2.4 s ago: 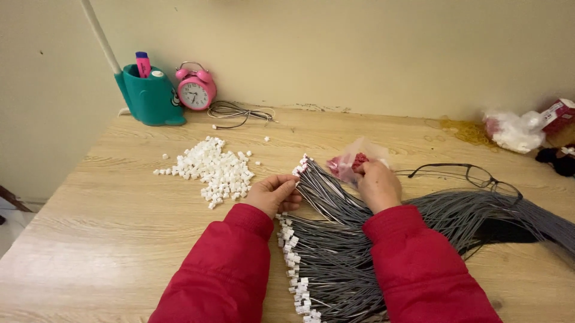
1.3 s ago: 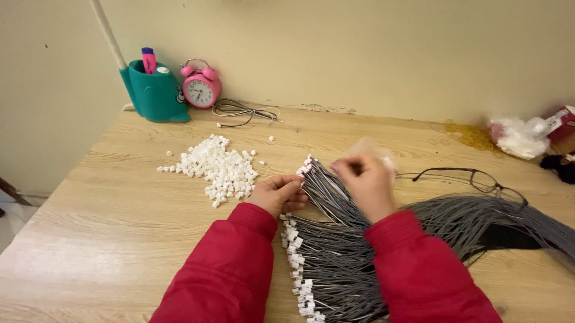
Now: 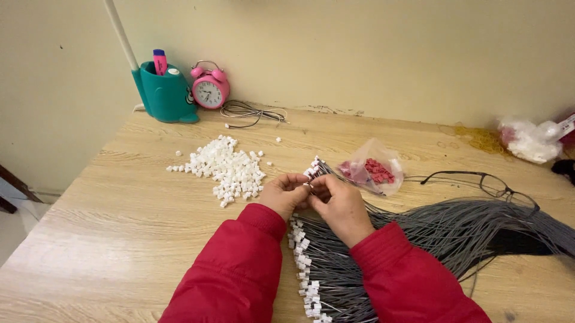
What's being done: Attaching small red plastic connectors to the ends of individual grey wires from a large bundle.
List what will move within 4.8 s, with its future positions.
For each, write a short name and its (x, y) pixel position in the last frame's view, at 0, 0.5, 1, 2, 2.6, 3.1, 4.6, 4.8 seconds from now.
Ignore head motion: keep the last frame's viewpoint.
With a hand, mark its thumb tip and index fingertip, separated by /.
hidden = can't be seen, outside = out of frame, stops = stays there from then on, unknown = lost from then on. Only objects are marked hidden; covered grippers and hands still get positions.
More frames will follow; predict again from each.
right hand: (310, 199)/(310, 186) (311, 195)/(310, 186) (311, 194)/(311, 188) (308, 195)/(309, 189) (307, 195)/(310, 190) (309, 193)/(308, 187) (302, 223)/(305, 222) (303, 219)/(305, 218)

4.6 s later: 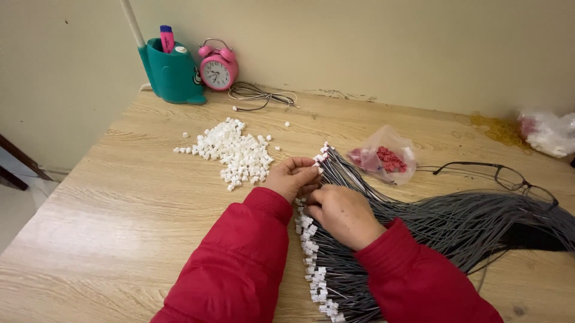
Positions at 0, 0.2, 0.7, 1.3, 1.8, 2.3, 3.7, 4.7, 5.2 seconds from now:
left hand: (319, 171)/(313, 164) (316, 172)/(315, 165) (313, 165)/(317, 161) (317, 174)/(319, 170) (316, 171)/(317, 170) (315, 173)/(318, 169) (318, 173)/(319, 168) (320, 173)/(321, 168) (321, 174)/(321, 174)
right hand: (310, 208)/(313, 207) (312, 204)/(314, 204) (303, 203)/(306, 203) (324, 176)/(321, 179) (390, 153)/(388, 149) (386, 170)/(386, 169) (322, 185)/(324, 172) (327, 178)/(325, 169) (325, 179)/(319, 170)

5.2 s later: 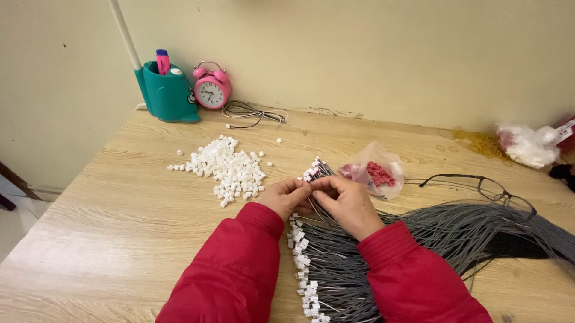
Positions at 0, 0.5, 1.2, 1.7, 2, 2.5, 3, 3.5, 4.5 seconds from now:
left hand: (311, 189)/(311, 189) (308, 185)/(309, 184) (307, 186)/(304, 178) stops

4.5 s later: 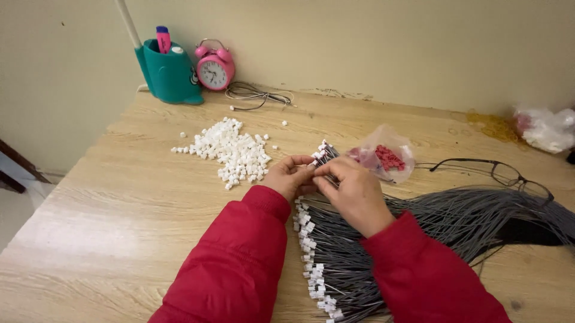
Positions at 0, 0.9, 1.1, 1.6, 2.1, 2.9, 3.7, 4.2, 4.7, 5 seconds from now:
grey wire with white plug: hidden hidden (311, 182) (318, 171) stops
small red plastic connector: hidden hidden hidden hidden hidden hidden hidden hidden (386, 147) (336, 160)
left hand: (315, 167)/(312, 160) (307, 172)/(313, 163) (309, 173)/(312, 164) (318, 169)/(318, 170) stops
right hand: (317, 179)/(316, 175) (318, 198)/(324, 198) (321, 190)/(327, 192) (327, 186)/(333, 185) (335, 178)/(334, 177) (381, 168)/(381, 166) (390, 159)/(390, 154) (399, 155)/(397, 152) (390, 151)/(387, 145) (337, 165)/(336, 158)

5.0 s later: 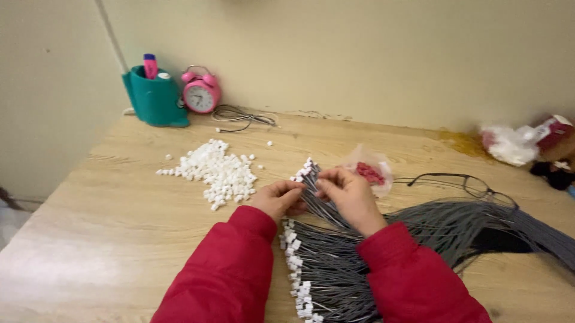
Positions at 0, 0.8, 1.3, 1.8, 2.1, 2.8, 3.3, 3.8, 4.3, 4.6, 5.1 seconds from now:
small red plastic connector: (318, 178) (303, 192) (303, 192) (302, 192) (301, 193) (302, 193) (302, 193) (301, 194) hidden hidden hidden
right hand: (319, 183)/(318, 176) (305, 199)/(304, 194) (307, 200)/(306, 175) (305, 200)/(303, 177) (305, 199)/(303, 176) (306, 201)/(303, 176) (305, 201)/(301, 177) (300, 201)/(303, 191) (302, 196)/(302, 187) (305, 219)/(301, 218) (303, 212)/(307, 213)

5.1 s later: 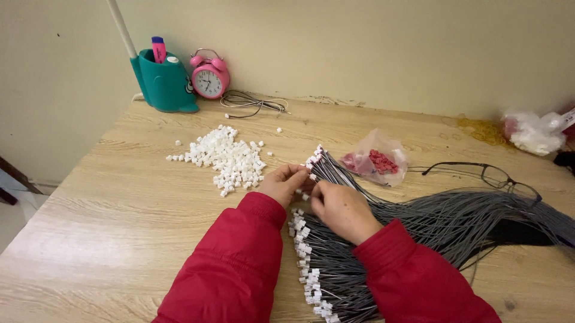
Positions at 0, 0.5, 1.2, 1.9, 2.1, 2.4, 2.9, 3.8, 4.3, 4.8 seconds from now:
grey wire with white plug: (305, 196) (312, 187) (315, 177) (315, 182) (317, 181) (319, 181) (319, 184) (317, 186) (316, 183) (316, 178)
small red plastic connector: hidden hidden hidden hidden hidden hidden hidden hidden (343, 158) (320, 177)
left hand: (309, 173)/(309, 171) (310, 176)/(311, 173) (312, 178)/(311, 171) (314, 184)/(316, 177) (315, 182)/(316, 174) (316, 182)/(319, 174) (316, 186)/(320, 180) (315, 188)/(319, 181) (314, 187)/(318, 180) (314, 178)/(315, 180)
right hand: (313, 199)/(317, 201) (321, 192)/(323, 193) (376, 170)/(375, 166) (373, 174)/(369, 170) (374, 175)/(370, 173) (369, 175)/(364, 171) (371, 174)/(370, 168) (370, 177)/(369, 175) (349, 160)/(346, 166) (318, 184)/(319, 166)

